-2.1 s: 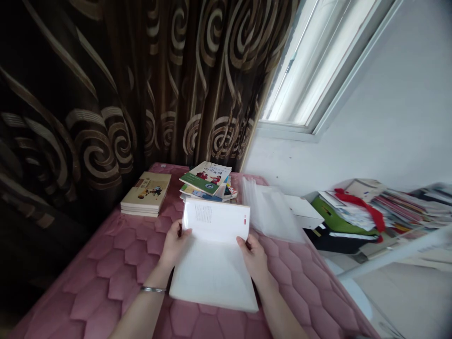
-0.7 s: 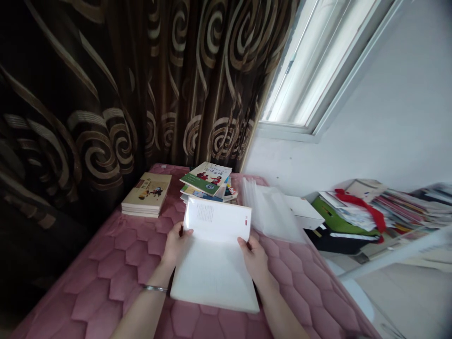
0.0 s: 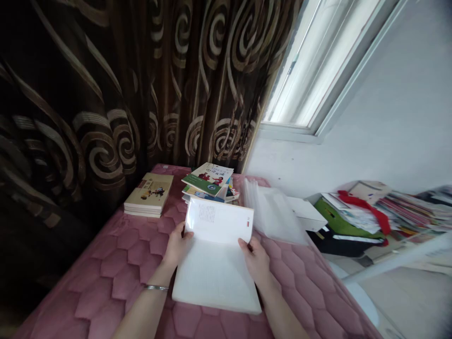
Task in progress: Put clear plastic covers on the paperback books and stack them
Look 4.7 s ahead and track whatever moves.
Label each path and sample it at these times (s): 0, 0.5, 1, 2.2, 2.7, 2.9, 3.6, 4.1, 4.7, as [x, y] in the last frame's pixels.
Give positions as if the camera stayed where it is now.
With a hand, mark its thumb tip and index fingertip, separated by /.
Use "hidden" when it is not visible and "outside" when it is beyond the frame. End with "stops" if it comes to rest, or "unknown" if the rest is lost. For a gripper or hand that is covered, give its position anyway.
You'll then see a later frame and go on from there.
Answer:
tan paperback book in clear plastic cover: [218, 253] [217, 254] [217, 252] [215, 252] [204, 295] [207, 293] [204, 292] [204, 293] [203, 286]
left hand: [191, 233]/[192, 226] [194, 235]/[193, 228] [194, 229]/[193, 228] [227, 309]/[234, 289] outside [217, 316]/[221, 280] [207, 269]/[202, 251] [198, 251]/[195, 233] [195, 254]/[195, 234]
right hand: [241, 239]/[241, 243] [240, 239]/[240, 240] [240, 238]/[239, 239] [242, 239]/[239, 239] [230, 261]/[231, 258] [230, 258]/[229, 254] [210, 270]/[210, 254] [209, 271]/[211, 254] [187, 242]/[195, 230]

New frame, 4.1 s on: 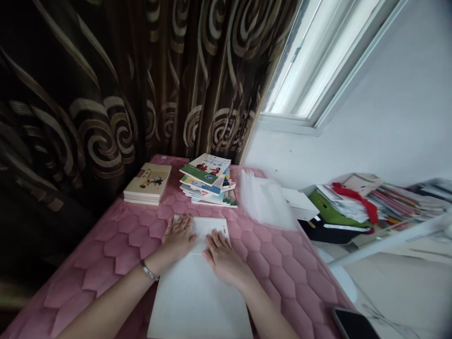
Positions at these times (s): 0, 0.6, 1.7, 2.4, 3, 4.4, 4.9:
left hand: [195, 235]/[192, 219] [192, 237]/[192, 220] [183, 231]/[179, 216] [193, 232]/[192, 216] [193, 232]/[192, 216] [166, 244]/[172, 242] [167, 244]/[173, 243]
right hand: [204, 252]/[207, 238] [185, 227]/[192, 216] [206, 229]/[218, 218] [202, 229]/[209, 216] [215, 228]/[222, 217] [170, 219]/[182, 221] [172, 212]/[183, 213]

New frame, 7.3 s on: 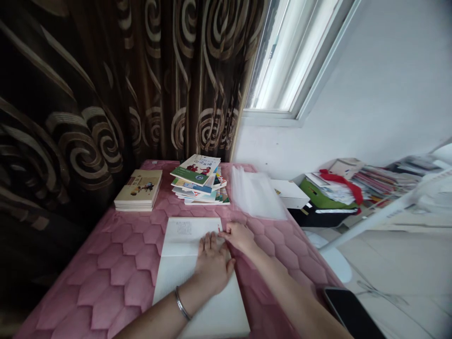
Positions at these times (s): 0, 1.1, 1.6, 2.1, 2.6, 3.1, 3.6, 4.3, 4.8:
tan paperback book in clear plastic cover: [197, 266] [198, 270] [200, 263] [206, 249] [207, 248] [207, 248] [207, 248] [186, 249] [185, 250]
left hand: [233, 258]/[226, 243] [217, 330]/[230, 308] [202, 311]/[207, 298] [166, 259]/[177, 260] [193, 250]/[201, 239] [195, 249]/[190, 230] [167, 238]/[166, 235] [162, 240]/[169, 237] [164, 238]/[167, 238]
right hand: [219, 231]/[226, 236] [197, 221]/[200, 219] [214, 216]/[219, 222] [242, 240]/[248, 252] [243, 241]/[250, 252] [243, 241]/[250, 253] [253, 229]/[236, 227] [186, 267]/[182, 244] [177, 270]/[177, 246]

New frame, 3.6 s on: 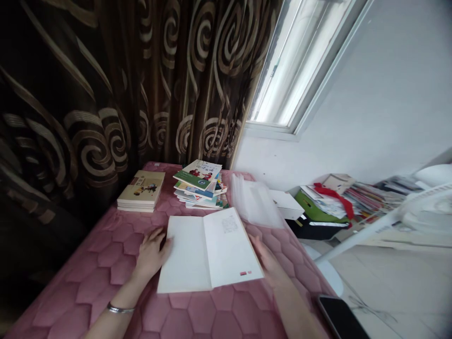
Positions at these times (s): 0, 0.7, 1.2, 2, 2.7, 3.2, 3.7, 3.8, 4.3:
tan paperback book in clear plastic cover: [208, 250] [187, 251] [186, 252] [187, 253] [187, 251] [188, 252] [194, 248] [200, 245] [203, 242]
left hand: [169, 239]/[167, 236] [164, 240]/[169, 238] [165, 239]/[168, 240] [164, 242]/[168, 242] [167, 241]/[167, 240] [166, 241]/[167, 237] [174, 244]/[177, 229] [181, 246]/[182, 229] [185, 246]/[187, 233]
right hand: [254, 234]/[237, 232] [188, 268]/[184, 245] [179, 271]/[178, 248] [169, 236]/[166, 226] [157, 328]/[147, 305] [210, 247]/[209, 239] [211, 234]/[208, 239] [215, 233]/[212, 235] [219, 234]/[221, 225]

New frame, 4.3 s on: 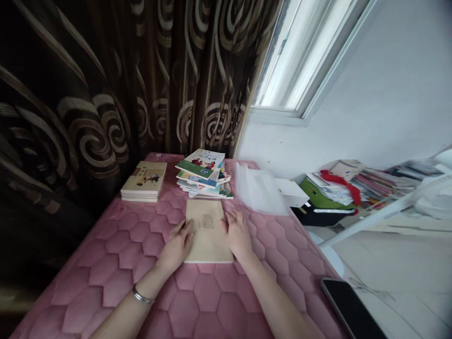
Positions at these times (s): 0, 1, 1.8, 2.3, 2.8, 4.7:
right hand: [223, 222]/[224, 213] [194, 272]/[192, 251] [211, 214]/[215, 204] [215, 224]/[214, 213] [216, 224]/[215, 213] [220, 217]/[204, 205]

